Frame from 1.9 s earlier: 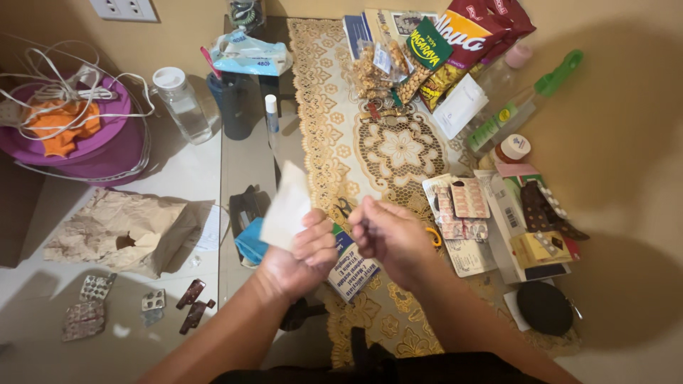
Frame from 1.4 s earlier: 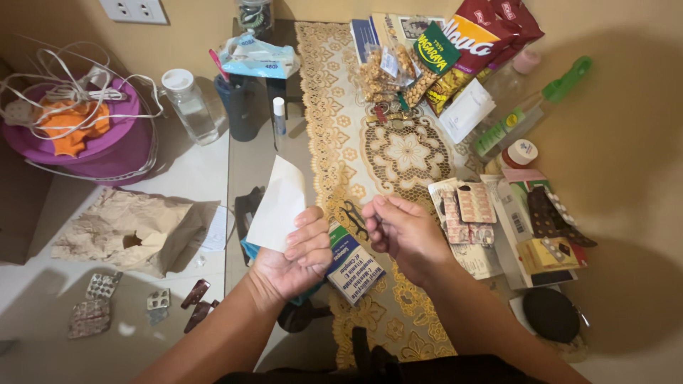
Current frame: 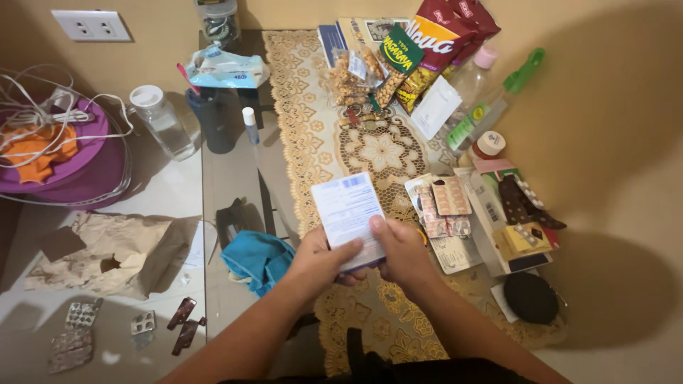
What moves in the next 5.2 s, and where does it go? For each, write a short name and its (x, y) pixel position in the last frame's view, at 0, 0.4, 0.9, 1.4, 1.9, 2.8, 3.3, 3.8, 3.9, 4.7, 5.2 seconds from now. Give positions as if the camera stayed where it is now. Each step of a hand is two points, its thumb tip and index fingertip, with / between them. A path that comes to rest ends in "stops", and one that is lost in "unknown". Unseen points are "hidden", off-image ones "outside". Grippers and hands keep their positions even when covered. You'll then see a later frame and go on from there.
white, blue and green Salonpas box: (349, 220) (359, 198) (427, 107) (402, 94) (322, 160) (435, 113) stops
teal cloth: (258, 260) (258, 260) (258, 260) (258, 260) (258, 260) (265, 261) (275, 264) (301, 261) (305, 261) (310, 260) (311, 258)
left hand: (358, 241)/(360, 237) (353, 223)/(359, 234) (321, 234)/(321, 236) (298, 217)/(307, 223) (319, 184)/(309, 170) (275, 251)/(257, 209) (275, 267)/(266, 241) (298, 269)/(284, 246) (300, 272)/(288, 250) stops
right hand: (373, 224)/(363, 235) (387, 218)/(383, 212) (444, 100)/(453, 91) (427, 96)/(425, 86) (379, 143)/(357, 149) (439, 133)/(445, 130) (338, 211)/(339, 209) (336, 223)/(340, 226) (335, 222)/(342, 222) (544, 296)/(554, 296) (555, 300)/(558, 295)

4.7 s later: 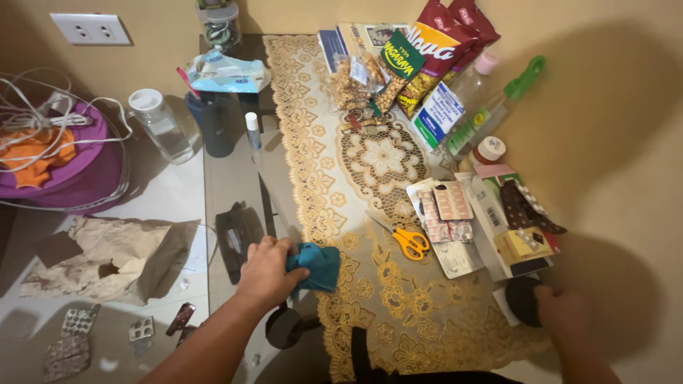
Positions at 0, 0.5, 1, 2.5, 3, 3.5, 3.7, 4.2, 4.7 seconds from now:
teal cloth: (316, 266) (316, 264) (319, 259) (233, 296) (232, 251) (239, 239) (245, 234) stops
clear plastic bag of pale round pieces: hidden hidden hidden hidden hidden hidden (21, 282) (349, 264) (352, 257)
left hand: (306, 274)/(295, 254) (307, 274)/(295, 253) (317, 260)/(304, 243) (26, 365)/outside outside outside (40, 294)/outside (348, 244)/(357, 236) (337, 251)/(334, 240)
right hand: (546, 299)/(555, 299) (557, 303)/(559, 298) (438, 259)/(431, 244) (265, 300)/(249, 305) (256, 257)/(238, 250) (261, 236)/(253, 206) (248, 217)/(237, 200) (361, 230)/(350, 236) (351, 260)/(347, 249)

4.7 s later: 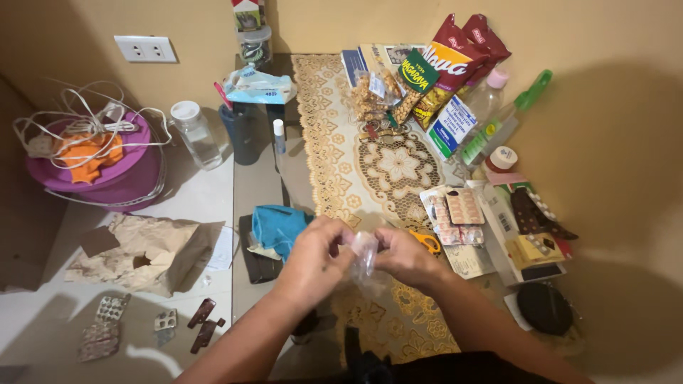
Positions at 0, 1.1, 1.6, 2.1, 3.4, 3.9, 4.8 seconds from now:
clear plastic bag of pale round pieces: (364, 259) (343, 241) (342, 243) hidden (367, 234) (381, 262) hidden
left hand: (350, 250)/(348, 240) (316, 216)/(320, 215) (325, 235)/(333, 208) (335, 234)/(342, 218) (363, 256)/(366, 218) (380, 260)/(377, 250) (260, 247)/(244, 233)
right hand: (363, 263)/(360, 254) (379, 201)/(366, 199) (354, 216)/(350, 207) (347, 240)/(341, 242) (373, 209)/(367, 210) (395, 269)/(380, 262) (296, 253)/(275, 227)

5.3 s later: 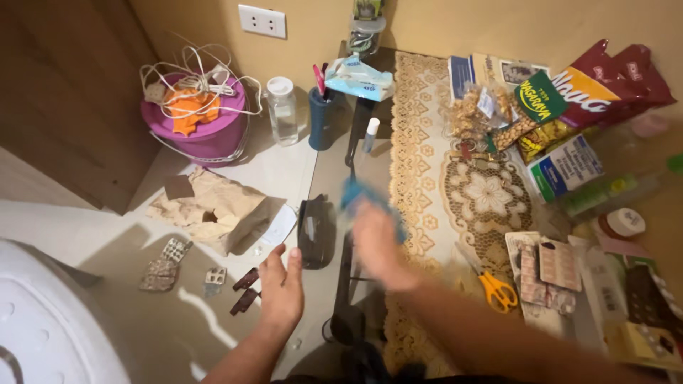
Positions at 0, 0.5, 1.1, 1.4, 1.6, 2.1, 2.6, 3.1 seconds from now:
teal cloth: (368, 208) (376, 269) (342, 382) (364, 327) (378, 326) (305, 350) (305, 371) (308, 286)
left hand: (292, 255)/(278, 249) (292, 247)/(283, 224) (276, 271)/(263, 254) (275, 334)/(256, 315) (303, 336)/(289, 317) (274, 314)/(269, 299) outside outside
right hand: (352, 219)/(347, 216) (362, 249)/(357, 236) (332, 342)/(320, 308) (355, 324)/(339, 301) (363, 325)/(351, 294) (286, 376)/(276, 341) (309, 353)/(321, 313) (347, 260)/(338, 242)

